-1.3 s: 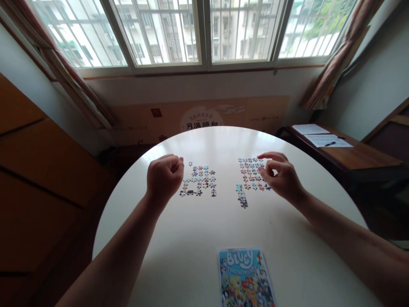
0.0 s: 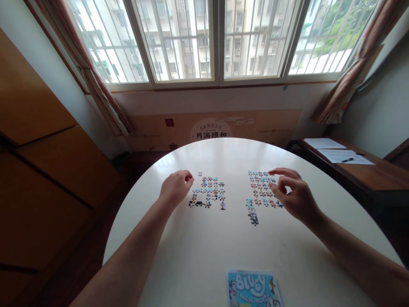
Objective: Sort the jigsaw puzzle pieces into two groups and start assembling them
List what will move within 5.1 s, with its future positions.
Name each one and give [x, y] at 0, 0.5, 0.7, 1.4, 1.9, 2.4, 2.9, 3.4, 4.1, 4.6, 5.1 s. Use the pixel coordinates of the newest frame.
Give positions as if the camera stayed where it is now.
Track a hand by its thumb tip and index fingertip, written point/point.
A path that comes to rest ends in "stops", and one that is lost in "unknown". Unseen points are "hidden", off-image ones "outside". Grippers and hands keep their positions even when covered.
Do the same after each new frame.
small multicolored jigsaw piece: [210, 184] [210, 184] [210, 184] [210, 184] [210, 184] [209, 183] [209, 182] [209, 181] [243, 208] [255, 224] [246, 207]
left hand: [191, 179]/[192, 182] [197, 183]/[202, 182] [202, 181]/[205, 181] [206, 178]/[206, 178] [204, 178]/[205, 180] [210, 182]/[208, 182] [210, 183]/[208, 183] [210, 183]/[209, 182] [247, 207]/[247, 207] [253, 223]/[262, 225] [249, 210]/[247, 213]
right hand: [272, 184]/[286, 197] [270, 186]/[284, 197] [270, 186]/[283, 197] [274, 179]/[287, 191] [274, 180]/[287, 191] [274, 180]/[286, 192] [273, 181]/[286, 192] [274, 181]/[286, 193] [271, 186]/[282, 197] [269, 192]/[280, 203] unknown

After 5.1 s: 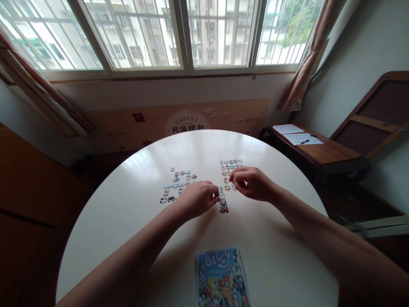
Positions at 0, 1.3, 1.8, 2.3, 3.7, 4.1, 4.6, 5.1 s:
small multicolored jigsaw piece: [215, 197] [221, 210] stops
left hand: [219, 199]/[217, 202] [219, 207]/[211, 215] [221, 205]/[212, 213] [221, 206]/[212, 214] [221, 209]/[210, 215] [223, 211]/[212, 215] [223, 211]/[213, 215] [154, 167]/[160, 166]

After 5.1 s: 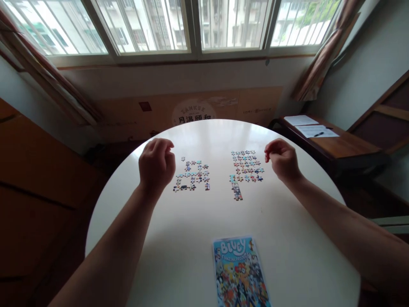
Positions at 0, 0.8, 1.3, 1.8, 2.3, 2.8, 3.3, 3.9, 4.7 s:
small dark jigsaw piece: [207, 188] [207, 188] [207, 188] [207, 188] [207, 188] [223, 201] [224, 201] [224, 201] [234, 201]
left hand: [167, 154]/[173, 154] [152, 162]/[157, 159] [155, 163]/[153, 158] [162, 160]/[163, 155] [204, 168]/[205, 168] [220, 199]/[223, 199] [222, 205]/[221, 205] [222, 206]/[224, 206] [232, 205]/[237, 204]
right hand: [271, 158]/[267, 152] [290, 146]/[297, 146] [295, 147]/[295, 140] [288, 147]/[290, 139] [285, 146]/[287, 139] [288, 144]/[291, 139] [287, 146]/[290, 141] [281, 146]/[281, 143] [253, 189]/[245, 195]

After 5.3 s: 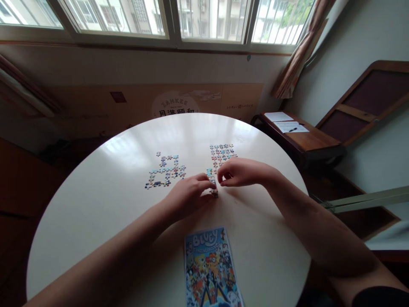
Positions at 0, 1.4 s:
right hand: [225, 184]/[222, 187] [217, 192]/[216, 191]

